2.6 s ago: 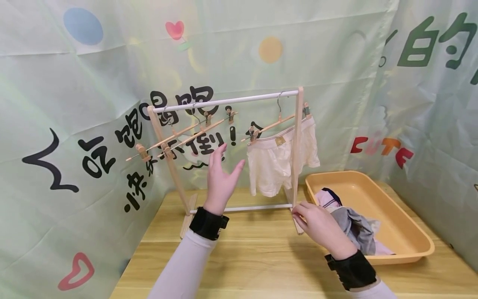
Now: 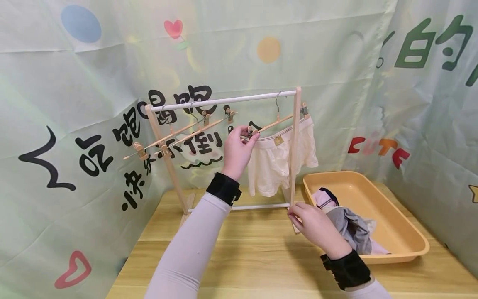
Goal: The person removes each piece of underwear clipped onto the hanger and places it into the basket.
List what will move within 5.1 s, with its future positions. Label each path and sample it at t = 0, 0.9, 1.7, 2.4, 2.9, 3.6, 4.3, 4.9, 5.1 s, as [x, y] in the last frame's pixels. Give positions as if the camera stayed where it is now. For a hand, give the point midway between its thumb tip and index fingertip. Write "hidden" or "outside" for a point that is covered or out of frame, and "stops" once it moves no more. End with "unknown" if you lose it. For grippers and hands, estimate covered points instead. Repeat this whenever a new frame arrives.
wooden clip hanger: [278, 121] [278, 122] [272, 119] [267, 116] [261, 119] [256, 131] [247, 146] [242, 159] [241, 163]
cream underwear: [279, 159] [281, 159] [277, 157] [274, 154] [269, 156] [262, 167] [256, 181] [253, 192] [251, 194]
left hand: [258, 130] [260, 131] [251, 128] [242, 127] [236, 132] [230, 145] [222, 163] [215, 178] [215, 183]

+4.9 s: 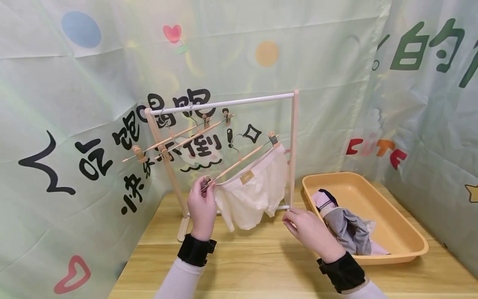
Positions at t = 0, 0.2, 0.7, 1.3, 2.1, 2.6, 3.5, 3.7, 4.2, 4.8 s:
wooden clip hanger: [241, 161] [240, 164] [240, 173] [241, 176] [244, 182] [244, 185] [248, 191] [249, 193] [251, 195] [257, 200]
cream underwear: [252, 194] [251, 196] [251, 204] [251, 207] [253, 212] [252, 214] [252, 218] [252, 220] [253, 221] [256, 225]
left hand: [215, 180] [214, 185] [214, 193] [215, 195] [217, 198] [216, 198] [217, 199] [218, 199] [220, 200] [224, 202]
right hand: [288, 224] [288, 224] [288, 223] [287, 224] [287, 224] [286, 224] [290, 217] [291, 213] [298, 208] [304, 195]

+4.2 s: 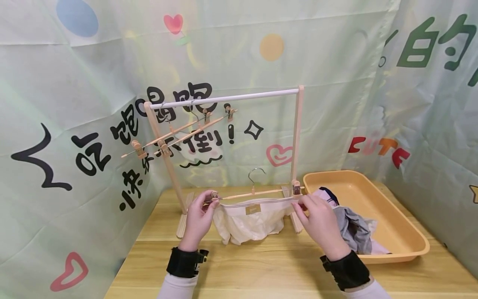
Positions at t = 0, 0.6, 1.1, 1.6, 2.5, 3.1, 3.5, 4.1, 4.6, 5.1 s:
wooden clip hanger: [253, 194] [259, 199] [261, 200] [261, 201] [260, 202] [260, 202] stops
cream underwear: [255, 220] [258, 224] [259, 225] [259, 225] [260, 225] [260, 225] [260, 226] [261, 227] stops
right hand: [300, 207] [307, 194] [306, 193] [306, 194] stops

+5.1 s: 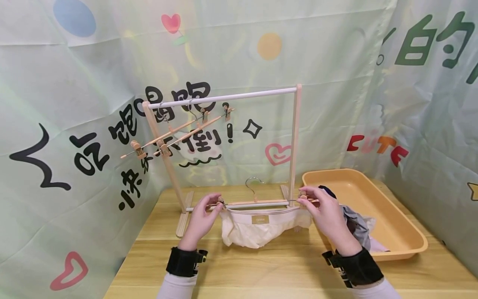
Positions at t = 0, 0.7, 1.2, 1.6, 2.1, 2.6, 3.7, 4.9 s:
wooden clip hanger: [255, 203] [253, 206] [251, 211] [248, 216] stops
cream underwear: [261, 227] [262, 230] [263, 233] stops
left hand: [225, 200] [231, 201] [247, 208] [250, 211] [254, 217] [254, 221] stops
right hand: [304, 196] [301, 199] [296, 202] [292, 206] [289, 207] stops

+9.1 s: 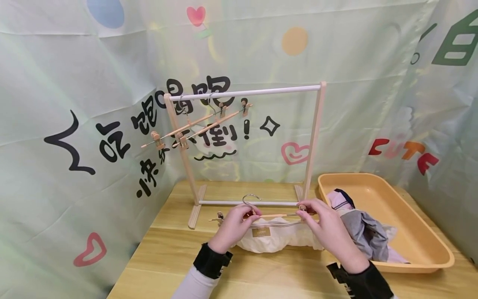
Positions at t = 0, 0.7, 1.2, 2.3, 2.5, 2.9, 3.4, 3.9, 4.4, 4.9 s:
cream underwear: [273, 234] [273, 234] [274, 235] [279, 244] stops
right hand: [303, 211] [303, 211] [303, 211] [304, 212] [304, 212] [304, 212] [303, 211] [302, 209] [302, 206] [293, 213]

